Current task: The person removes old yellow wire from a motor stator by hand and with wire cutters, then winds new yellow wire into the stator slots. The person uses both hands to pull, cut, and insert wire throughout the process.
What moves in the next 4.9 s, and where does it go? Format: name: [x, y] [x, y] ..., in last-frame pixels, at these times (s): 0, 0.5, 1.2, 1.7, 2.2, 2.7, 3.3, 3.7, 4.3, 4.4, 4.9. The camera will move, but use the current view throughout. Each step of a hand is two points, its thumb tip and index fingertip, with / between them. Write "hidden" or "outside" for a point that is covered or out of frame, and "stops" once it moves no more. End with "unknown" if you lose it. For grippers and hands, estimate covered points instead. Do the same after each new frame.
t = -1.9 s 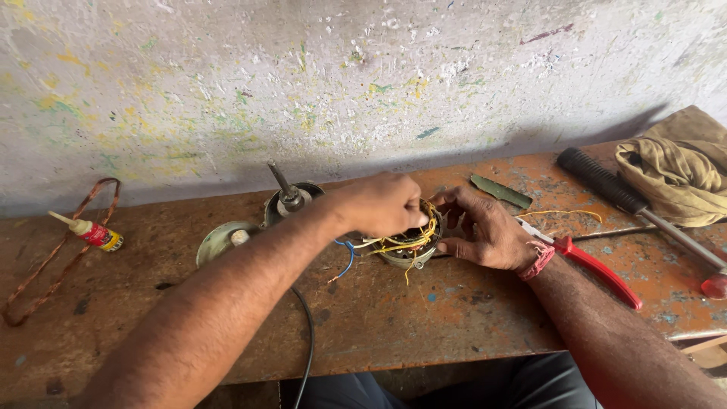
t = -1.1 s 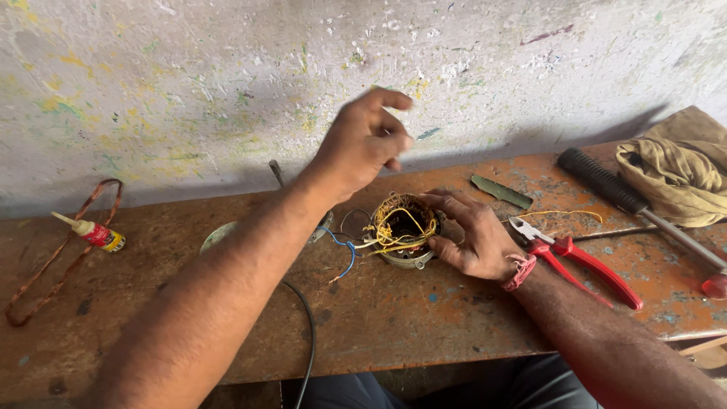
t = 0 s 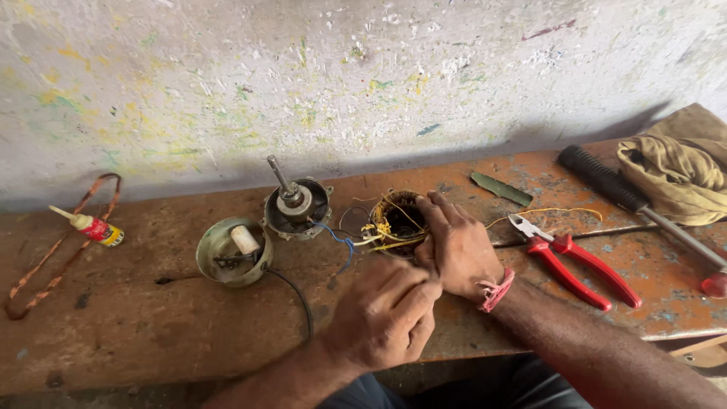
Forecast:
motor stator with yellow winding: [402, 223] [405, 226] [404, 225] [418, 219] stops
long strand of yellow wire: [402, 215] [411, 220] [409, 222] [421, 223] [420, 220] [421, 218] [421, 219] [416, 213] [447, 251] [451, 249] [447, 268]
left hand: [425, 293]/[432, 277] [412, 289]/[416, 253] [413, 290]/[416, 258] [417, 283]/[415, 257] [422, 269]/[420, 257] [421, 268]/[415, 262] [427, 267]/[418, 261] [427, 269]/[418, 261] [427, 268]/[415, 263] stops
right hand: [428, 242]/[425, 199] [440, 238]/[445, 225] [438, 234]/[443, 228] [444, 249]/[449, 247] [441, 236]/[446, 234] [443, 243]/[455, 237] [444, 244]/[450, 241] [445, 243]/[458, 232] [452, 283]/[464, 279] [459, 277]/[457, 274] [467, 314]/[465, 313]

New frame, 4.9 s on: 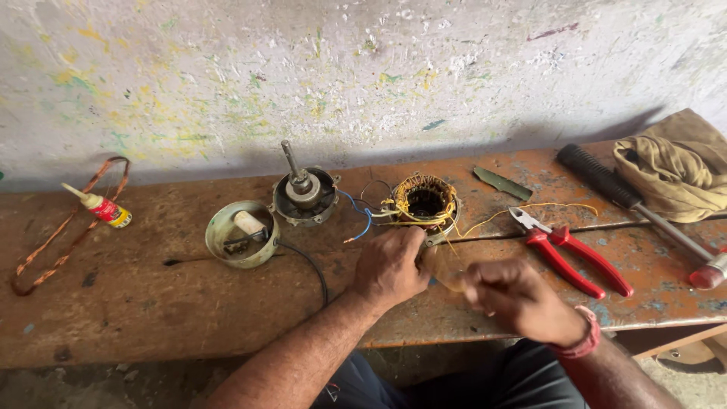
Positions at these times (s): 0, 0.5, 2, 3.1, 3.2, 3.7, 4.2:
motor stator with yellow winding: [426, 207] [428, 203] [432, 217] [430, 215] [427, 218] [419, 221] [417, 214]
long strand of yellow wire: [451, 254] [454, 296] [438, 287] [440, 284] [437, 277] [437, 229] [420, 187]
left hand: [431, 250]/[419, 245] [432, 228]/[433, 218] [433, 210]/[434, 206] [435, 219]/[423, 215] [437, 208]/[423, 214] [442, 199]/[453, 172] [417, 129]/[427, 123]
right hand: [468, 298]/[467, 298] [539, 185]/[550, 168] [440, 177]/[431, 181] stops

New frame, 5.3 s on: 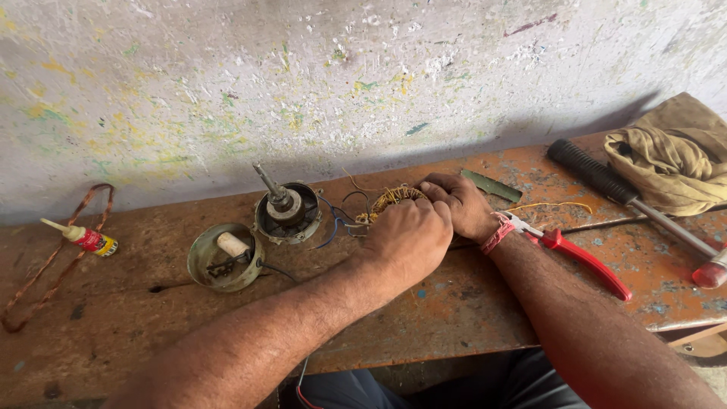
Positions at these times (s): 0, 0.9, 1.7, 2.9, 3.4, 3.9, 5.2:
motor stator with yellow winding: [402, 210] [411, 233] [415, 229] [401, 221] stops
long strand of yellow wire: [366, 198] [420, 229] [428, 219] [396, 215] [393, 210] [402, 212] [423, 229]
left hand: [424, 224]/[420, 221] [432, 208]/[420, 215] [420, 219]/[414, 227] [408, 260]/[406, 234] [411, 256]/[408, 227] stops
right hand: [425, 185]/[419, 188] [425, 184]/[424, 192] [421, 185]/[423, 191] [430, 237]/[431, 229] [420, 230]/[433, 227] [438, 245]/[447, 233] [435, 253]/[443, 248]

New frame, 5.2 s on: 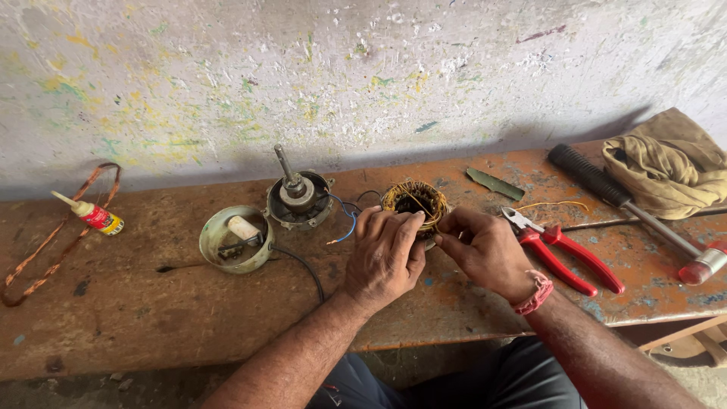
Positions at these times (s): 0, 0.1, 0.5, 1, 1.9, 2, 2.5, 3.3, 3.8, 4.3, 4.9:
motor stator with yellow winding: [415, 211] [414, 211] [415, 211] [417, 210] [426, 221] [427, 221] [421, 223] [419, 222] [414, 223] [412, 221] [412, 217]
long strand of yellow wire: [432, 220] [436, 229] [472, 253] [485, 228] [544, 265] [545, 266] [545, 270] [543, 275] [438, 212] [434, 205] [444, 161]
left hand: [418, 242]/[421, 211] [419, 242]/[420, 211] [418, 242]/[421, 212] [429, 236]/[426, 210] [421, 218]/[417, 209] [419, 220]/[416, 207] [415, 213]/[415, 219] [419, 207]/[426, 189] [429, 192]/[431, 182] [433, 190]/[440, 173] [412, 104]/[405, 37]
right hand: [442, 244]/[450, 239] [442, 247]/[449, 250] [499, 279]/[483, 290] [553, 239]/[563, 228] [455, 244]/[441, 229] [455, 245]/[439, 229] [450, 250]/[438, 228] [454, 248]/[457, 229] [449, 253]/[455, 227] [450, 250]/[453, 223] [449, 249]/[455, 218]

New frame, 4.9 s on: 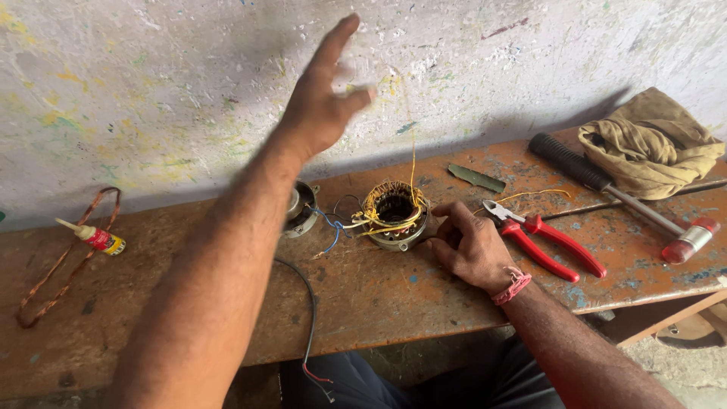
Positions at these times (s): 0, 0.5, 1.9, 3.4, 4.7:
long strand of yellow wire: [413, 159] [416, 181] [416, 181] [412, 211] [438, 238]
left hand: [380, 107]/[367, 44] [422, 255]/[401, 212] [385, 245]/[383, 216] [392, 222]/[389, 196] [407, 213]/[406, 203]
right hand: [434, 245]/[438, 214] [446, 234]/[446, 203] [443, 230]/[446, 206] [448, 182]/[438, 189] [526, 265]/[555, 242]

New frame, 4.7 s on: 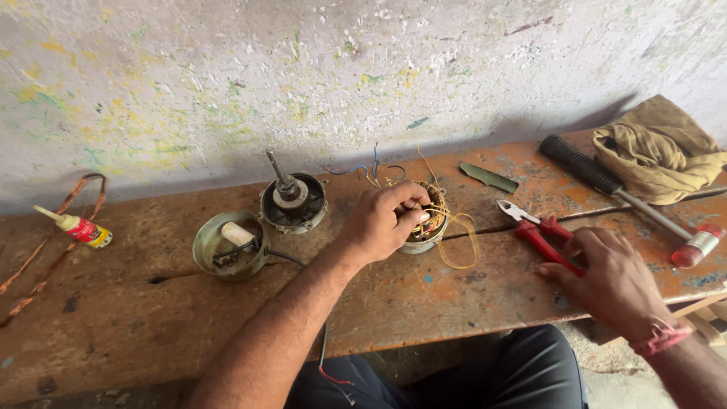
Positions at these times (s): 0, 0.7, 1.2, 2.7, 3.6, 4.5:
motor stator with yellow winding: [421, 220] [419, 218] [418, 219] [413, 225] [404, 217] [399, 220]
red-handled wire cutters: [548, 237] [517, 269] [493, 220] [516, 225] [523, 253] [526, 251]
long strand of yellow wire: [460, 239] [455, 239] [454, 244] [449, 239] [450, 240] [458, 263]
left hand: [424, 212]/[424, 201] [425, 216]/[430, 199] [423, 221]/[428, 199] [420, 202]/[423, 191] [425, 219]/[434, 188] [375, 108]/[346, 33]
right hand: [540, 267]/[568, 244] [527, 298]/[526, 276] [533, 234]/[507, 203] [523, 259]/[536, 247] [517, 279]/[529, 253] [518, 279]/[533, 249]

